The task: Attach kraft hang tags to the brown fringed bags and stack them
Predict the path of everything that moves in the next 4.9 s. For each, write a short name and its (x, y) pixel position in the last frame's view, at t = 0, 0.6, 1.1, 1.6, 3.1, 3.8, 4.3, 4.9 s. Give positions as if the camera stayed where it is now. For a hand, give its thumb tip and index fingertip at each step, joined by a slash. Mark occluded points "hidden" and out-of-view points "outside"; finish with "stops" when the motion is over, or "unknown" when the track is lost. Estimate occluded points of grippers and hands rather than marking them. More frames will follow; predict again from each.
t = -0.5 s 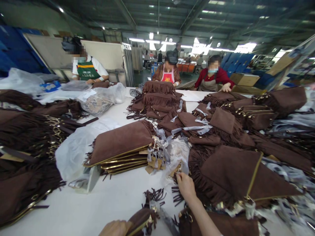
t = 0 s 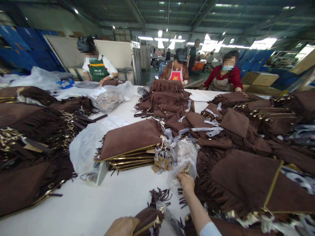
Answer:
brown fringed bag with gold zipper: (145, 223) (144, 225) outside outside outside outside outside outside
kraft hang tag with string: (187, 178) (191, 184) (193, 185) (171, 190) (173, 183) (162, 185) (155, 185) (180, 177)
left hand: outside outside/(148, 198) (135, 229)/(155, 202) (160, 210)/(165, 202) (149, 188)/(148, 192) (146, 183)/(152, 187) (154, 196)/(150, 199) (147, 183)/(146, 188)

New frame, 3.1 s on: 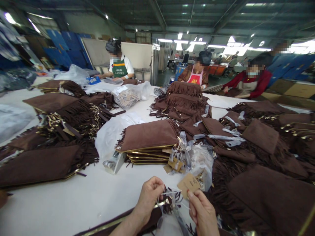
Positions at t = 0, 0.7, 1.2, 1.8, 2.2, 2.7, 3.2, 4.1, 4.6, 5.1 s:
brown fringed bag with gold zipper: (125, 224) (121, 224) (122, 226) (125, 225) (127, 224) (119, 229) (117, 232) (118, 225) (124, 224) (123, 225)
kraft hang tag with string: (189, 186) (179, 185) (171, 184) (197, 182) (201, 178) (200, 173) (195, 183) hidden hidden hidden
kraft hang tag with string: hidden hidden hidden (166, 175) (173, 185) stops
left hand: (165, 185)/(163, 188) (164, 180)/(168, 185) (171, 194)/(165, 196) (163, 180)/(161, 185) (164, 184)/(164, 189) (175, 201)/(177, 183) (173, 192)/(173, 197) (167, 205)/(170, 199) (167, 205)/(170, 204) (167, 206)/(170, 201)
right hand: (189, 191)/(191, 203) (182, 188)/(183, 198) (174, 187)/(175, 188) (199, 182)/(203, 188) (204, 178)/(207, 183) (201, 174)/(203, 179) (202, 186)/(205, 187) (181, 202)/(180, 206) (178, 199)/(175, 203) (176, 203)/(175, 208)

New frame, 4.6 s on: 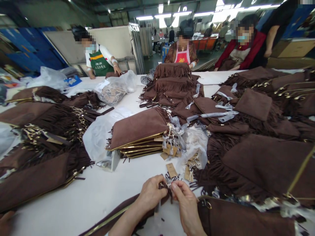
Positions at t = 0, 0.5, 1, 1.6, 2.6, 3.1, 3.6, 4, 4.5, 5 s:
brown fringed bag with gold zipper: (123, 216) (123, 217) (122, 219) (125, 221) (142, 223) (143, 221) (139, 222) (138, 221) stops
kraft hang tag with string: hidden hidden hidden hidden (181, 200) (178, 189) (177, 188) hidden hidden hidden
left hand: (164, 190)/(167, 189) (165, 191)/(168, 186) (166, 193)/(170, 184) (170, 196)/(168, 192) (167, 195)/(170, 195) (166, 195)/(172, 196) (163, 188)/(167, 193) (163, 180)/(165, 181) (165, 184)/(166, 184) (168, 183)/(166, 185)
right hand: (173, 183)/(172, 187) (172, 187)/(172, 191) (170, 187)/(169, 190) (172, 187)/(171, 192) (175, 194)/(172, 197) (174, 195)/(172, 194) (173, 194)/(171, 192) (169, 185)/(165, 184) (169, 183)/(165, 187) (169, 183)/(166, 187)

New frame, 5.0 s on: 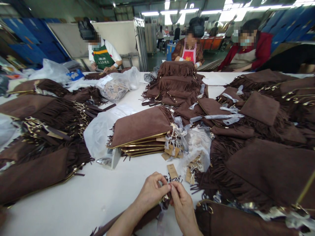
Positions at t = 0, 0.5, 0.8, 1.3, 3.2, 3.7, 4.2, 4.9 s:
brown fringed bag with gold zipper: (138, 222) (140, 217) (139, 216) (127, 215) (165, 191) (149, 198) (137, 203) (149, 195)
kraft hang tag with string: hidden hidden hidden (183, 215) hidden hidden (169, 175) (204, 171)
left hand: (170, 185)/(167, 187) (167, 184)/(166, 184) (166, 183)/(165, 184) (167, 178)/(165, 179) (166, 182)/(165, 187) unknown
right hand: (171, 186)/(167, 189) (170, 190)/(166, 187) (169, 191)/(167, 186) (171, 196)/(177, 203) unknown

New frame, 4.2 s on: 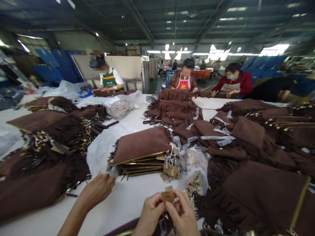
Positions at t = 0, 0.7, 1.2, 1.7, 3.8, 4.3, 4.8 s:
brown fringed bag with gold zipper: (133, 229) (148, 219) (162, 104) (147, 134) (151, 130) (151, 129) (159, 127)
kraft hang tag with string: (168, 195) (202, 190) (219, 137) (175, 163) (164, 151) (161, 153) hidden
stack of brown fringed bags: (143, 165) (143, 165) (143, 165) (143, 165) (141, 139) (140, 138) (138, 137)
left hand: (110, 185)/(113, 188) (123, 161)/(132, 161) (146, 103)/(145, 98) (143, 140)/(147, 139) (143, 163)/(143, 160) (145, 145)/(146, 147) (151, 155)/(151, 155)
right hand: (171, 200)/(170, 195) (209, 193)/(208, 190) unknown

